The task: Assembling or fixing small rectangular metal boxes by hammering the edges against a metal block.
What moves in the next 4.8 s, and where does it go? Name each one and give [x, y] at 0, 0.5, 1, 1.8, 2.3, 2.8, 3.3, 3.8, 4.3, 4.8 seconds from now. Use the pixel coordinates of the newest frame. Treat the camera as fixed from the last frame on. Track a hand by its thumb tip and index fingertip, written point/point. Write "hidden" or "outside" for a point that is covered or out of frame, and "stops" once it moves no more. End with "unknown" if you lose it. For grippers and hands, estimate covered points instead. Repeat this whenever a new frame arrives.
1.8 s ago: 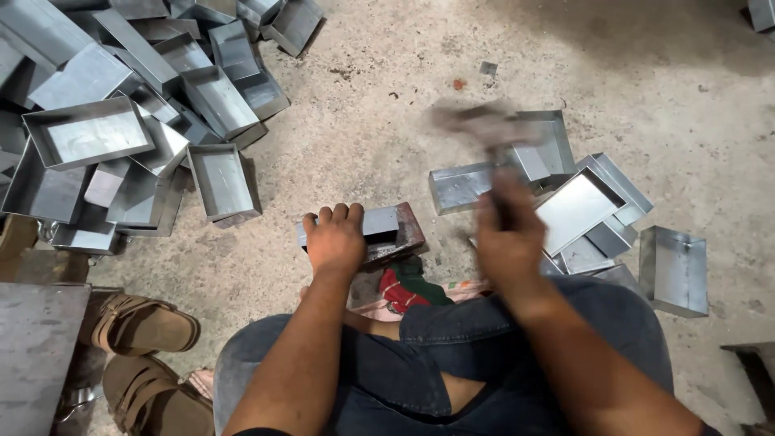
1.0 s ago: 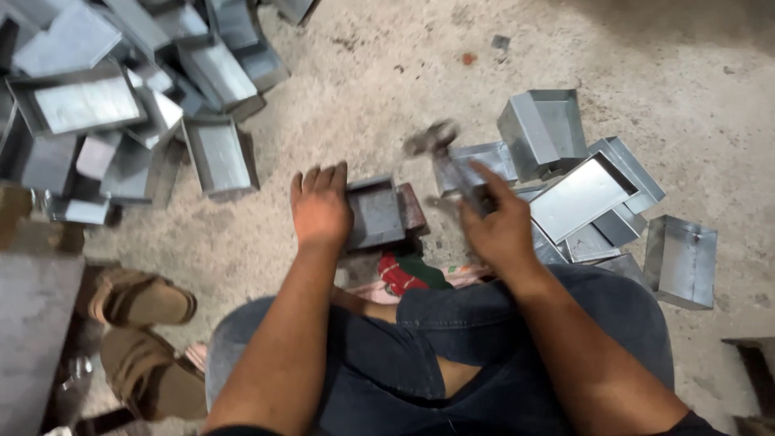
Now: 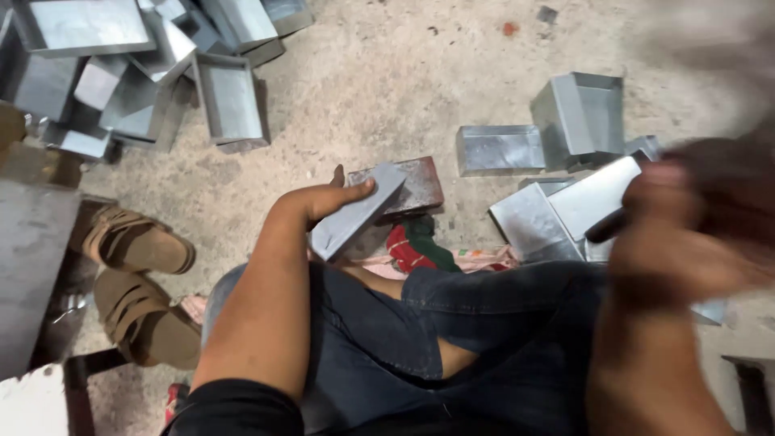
ball-peen hammer: [690, 139] [467, 166] [501, 154] [514, 149] [698, 142] [507, 160] [593, 167] [470, 185] [642, 132] [487, 166]
small rectangular metal box: [357, 212] [360, 211] [377, 182] [373, 181] [412, 185] [403, 177] [380, 219] [395, 219] [414, 169] [421, 181]
left hand: [377, 193]/[337, 170] [378, 185]/[341, 172] [404, 220]/[367, 148] [351, 194]/[337, 180] [402, 195]/[406, 158] [400, 178]/[404, 167] [381, 207]/[355, 200] [392, 204]/[364, 194] [387, 177]/[382, 148] [396, 186]/[385, 157]
right hand: [559, 177]/[581, 171] [464, 196]/[468, 167] [494, 178]/[506, 147] [506, 173]/[520, 146] [657, 167]/[675, 155] [504, 186]/[509, 152] [570, 175]/[604, 160] [467, 197]/[466, 169] [613, 151]/[652, 127] [485, 189]/[498, 159]

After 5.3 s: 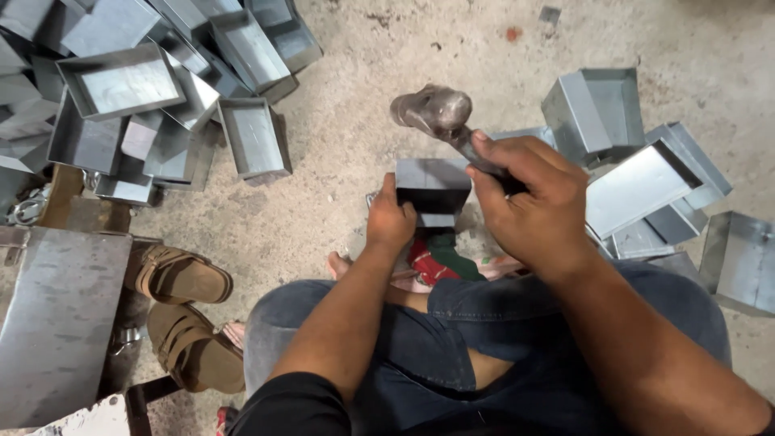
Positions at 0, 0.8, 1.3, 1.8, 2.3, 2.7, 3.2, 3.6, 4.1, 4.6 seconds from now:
ball-peen hammer: [466, 143] hidden hidden hidden hidden hidden [624, 170] [547, 195] [571, 146] [457, 213]
small rectangular metal box: [431, 191] [434, 192] [429, 178] [386, 192] [381, 193] [385, 188] [392, 189] [394, 188] [377, 207] [362, 223]
left hand: [404, 204]/[392, 174] [409, 200]/[398, 171] [394, 193]/[397, 155] [383, 189]/[391, 181] [378, 189]/[388, 177] [380, 187]/[388, 176] [412, 224]/[382, 156] [405, 229]/[379, 151] [386, 198]/[345, 172] [369, 226]/[321, 173]
right hand: [469, 170]/[470, 140] [458, 198]/[439, 173] [497, 193]/[512, 148] [486, 185]/[487, 162] [469, 192]/[463, 164] [483, 187]/[476, 158] [489, 180]/[493, 154] [482, 198]/[478, 178] [531, 161]/[554, 152] [443, 205]/[455, 184]

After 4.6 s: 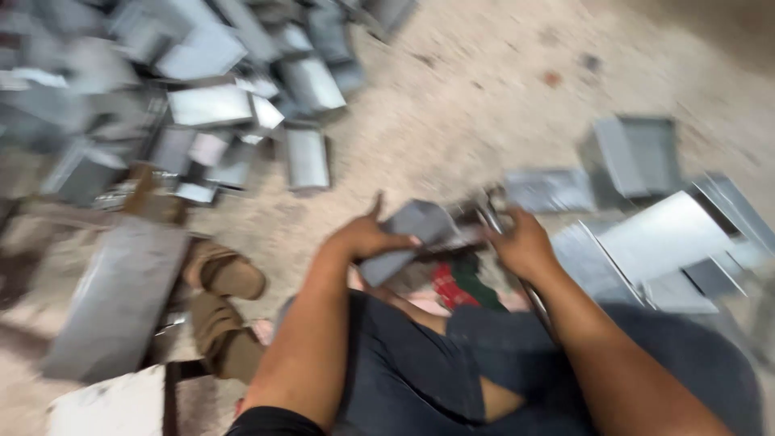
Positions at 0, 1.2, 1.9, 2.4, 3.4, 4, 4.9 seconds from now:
ball-peen hammer: [494, 224] [469, 337] [469, 337] [543, 210] [521, 202] [494, 210] [506, 204]
small shiny rectangular metal box: [660, 240] [660, 240] [481, 245] [419, 211] [434, 215] [428, 232] [418, 223]
left hand: [412, 243]/[373, 190] [467, 230]/[443, 202] [468, 227]/[461, 212] [404, 211]/[407, 186] [412, 212]/[417, 203] [429, 275]/[427, 198] [425, 259]/[413, 190]
right hand: [486, 231]/[499, 212] [558, 277]/[581, 205] [545, 228]/[588, 165] [529, 221]/[543, 192] [500, 230]/[494, 194] [506, 233]/[500, 203] [513, 227]/[519, 205]

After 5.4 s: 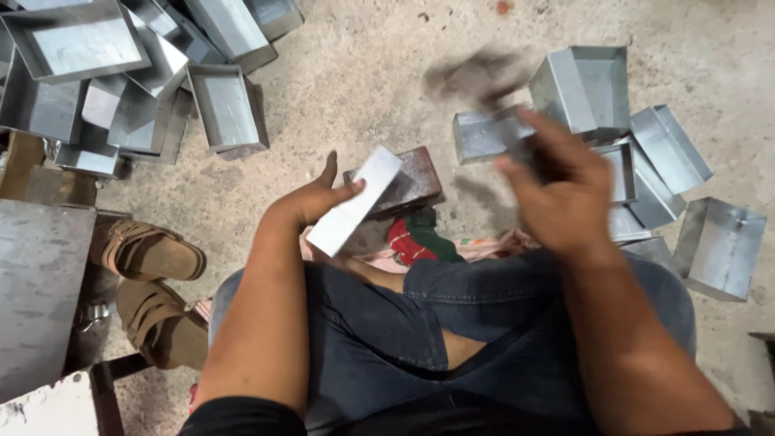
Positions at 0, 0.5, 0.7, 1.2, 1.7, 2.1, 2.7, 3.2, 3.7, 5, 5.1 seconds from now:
ball-peen hammer: [506, 121] [462, 154] [474, 172] [491, 227] [491, 227] [460, 240] [501, 126] [463, 149] [468, 147] [459, 157] [458, 169]
small shiny rectangular metal box: [355, 201] [353, 202] [369, 177] [393, 168] [388, 169] [368, 197] [363, 173] [368, 171] [371, 177] [354, 201] [350, 192]
left hand: [367, 196]/[333, 149] [366, 181]/[328, 154] [379, 212]/[345, 140] [406, 173]/[367, 133] [401, 189]/[365, 137] [355, 197]/[349, 148] [360, 170]/[365, 159] [364, 166]/[370, 158] [371, 183]/[342, 127] [361, 195]/[324, 150] [362, 205]/[321, 136]
right hand: [504, 165]/[515, 125] [454, 181]/[463, 145] [468, 186]/[474, 161] [472, 239]/[427, 211] [442, 267]/[391, 247] [436, 167]/[443, 151] [486, 158]/[511, 110] [466, 184]/[467, 137] [471, 186]/[478, 140] [459, 188]/[469, 158] [459, 195]/[467, 168]

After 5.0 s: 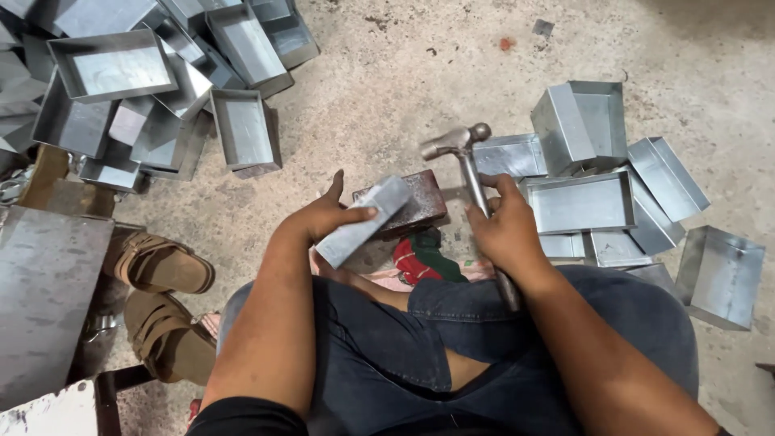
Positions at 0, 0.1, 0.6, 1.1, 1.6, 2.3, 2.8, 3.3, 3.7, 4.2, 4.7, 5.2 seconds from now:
ball-peen hammer: [471, 179] [468, 191] [411, 255] [411, 255] [411, 255] [606, 89] [465, 156] [490, 152] [452, 187] [491, 163] [608, 109] [493, 146]
small shiny rectangular metal box: [363, 222] [360, 213] [320, 179] hidden hidden hidden hidden hidden hidden hidden hidden hidden
small rectangular metal box: [579, 203] [579, 203] [579, 203] [561, 206] [414, 161] [364, 194] [372, 196] [371, 191] [368, 190] [359, 217] [358, 195] [373, 192]
left hand: [371, 215]/[335, 172] [372, 225]/[332, 159] [305, 208]/[311, 125] [312, 151]/[277, 131] [374, 176]/[395, 188] [361, 192]/[365, 182] [361, 194]/[364, 186] [374, 209]/[353, 158] [378, 233]/[358, 163] [346, 229]/[329, 164] [359, 198]/[371, 174] [365, 196]/[375, 178]
right hand: [467, 210]/[477, 181] [467, 216]/[475, 191] [487, 202]/[511, 184] [572, 159]/[612, 146] [466, 169]/[494, 148] [557, 148]/[588, 123] [471, 198]/[477, 167] [489, 192]/[498, 161] [468, 213]/[467, 188] [490, 187]/[500, 167] [577, 168]/[605, 145] [488, 195]/[494, 160]

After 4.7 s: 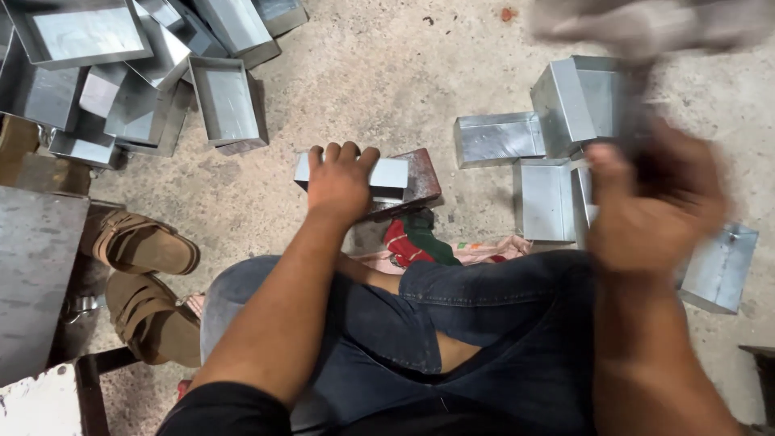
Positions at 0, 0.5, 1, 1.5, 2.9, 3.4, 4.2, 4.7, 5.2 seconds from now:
ball-peen hammer: [632, 91] [517, 127] [495, 162] [452, 167] [459, 184] [446, 210] [460, 217] stops
small rectangular metal box: [361, 176] [370, 174] [367, 188] [387, 186] [362, 177] outside hidden hidden hidden
small grey rectangular metal box: [563, 105] [563, 105] [563, 105] [563, 105] [563, 105] [563, 105] [563, 105] [570, 106] [439, 142]
left hand: [360, 180]/[373, 156] [366, 178]/[377, 159] [359, 171]/[358, 137] [383, 233]/[373, 153] [367, 220]/[339, 150] [117, 40]/outside [401, 189]/[388, 162] [408, 191]/[395, 170] [380, 152]/[397, 166]
right hand: [589, 154]/[621, 130] [495, 179]/[503, 144] [485, 189]/[486, 157] [467, 186]/[461, 162] [460, 207]/[468, 184] [450, 217]/[458, 188] [581, 171]/[613, 157] [561, 153]/[599, 136] [456, 196]/[465, 137]

